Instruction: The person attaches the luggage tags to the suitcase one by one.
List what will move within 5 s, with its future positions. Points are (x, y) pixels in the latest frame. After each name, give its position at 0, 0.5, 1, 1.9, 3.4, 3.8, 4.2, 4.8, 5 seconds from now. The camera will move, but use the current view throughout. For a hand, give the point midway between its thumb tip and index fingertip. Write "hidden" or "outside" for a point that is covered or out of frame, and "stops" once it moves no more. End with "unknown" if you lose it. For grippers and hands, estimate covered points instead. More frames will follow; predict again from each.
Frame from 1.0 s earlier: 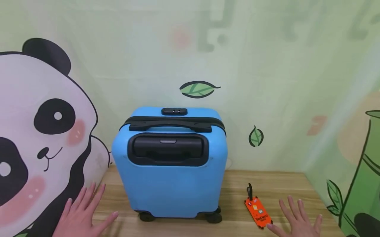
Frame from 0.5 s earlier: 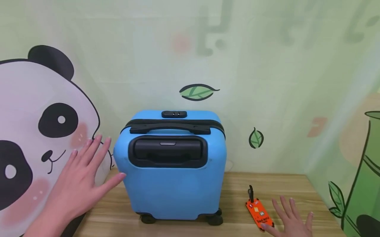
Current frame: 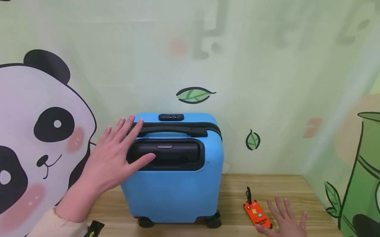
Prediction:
orange luggage tag with black strap: (257, 215) (257, 215) (257, 215) (254, 213) (257, 201) (256, 187) (254, 174) (242, 157) (238, 155)
left hand: (149, 137) (157, 135) (157, 137) unknown
right hand: (255, 204) (252, 204) (252, 201) (247, 208) (248, 196) (247, 181) (245, 167) (235, 152) (231, 150)

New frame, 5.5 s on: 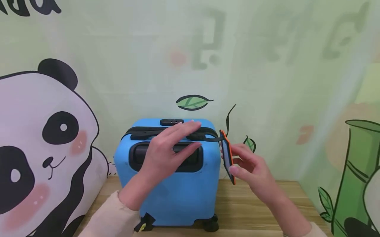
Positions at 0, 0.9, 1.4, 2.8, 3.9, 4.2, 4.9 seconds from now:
orange luggage tag with black strap: (227, 157) (223, 158) (216, 157) (197, 159) (181, 161) (174, 162) (165, 168)
left hand: (197, 135) (205, 142) (204, 138) (190, 140) (179, 150) (174, 150) (166, 155)
right hand: (222, 152) (217, 153) (212, 152) (197, 129) (183, 136) (179, 123) (168, 131)

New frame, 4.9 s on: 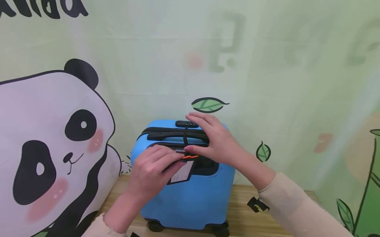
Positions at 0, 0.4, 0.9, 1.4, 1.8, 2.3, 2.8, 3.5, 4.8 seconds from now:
orange luggage tag with black strap: (182, 170) (179, 172) (178, 175) (176, 173) (176, 168) (176, 166) (178, 164) (180, 167) (177, 162)
left hand: (183, 157) (181, 158) (179, 162) (177, 158) (178, 154) (179, 150) (180, 149) (179, 153) (177, 145)
right hand: (185, 132) (183, 135) (180, 137) (178, 137) (180, 132) (181, 132) stops

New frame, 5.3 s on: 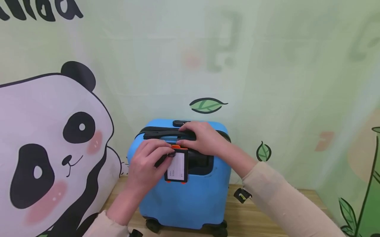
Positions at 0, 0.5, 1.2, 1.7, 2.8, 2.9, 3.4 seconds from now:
orange luggage tag with black strap: (177, 165) (175, 167) (174, 164) (174, 162) (175, 160) (175, 160) (176, 155)
left hand: (173, 150) (172, 148) (173, 143) (174, 140) (173, 137) (173, 137) (172, 132)
right hand: (178, 136) (178, 135) (179, 132) (183, 131) (173, 123) (172, 124) (176, 122)

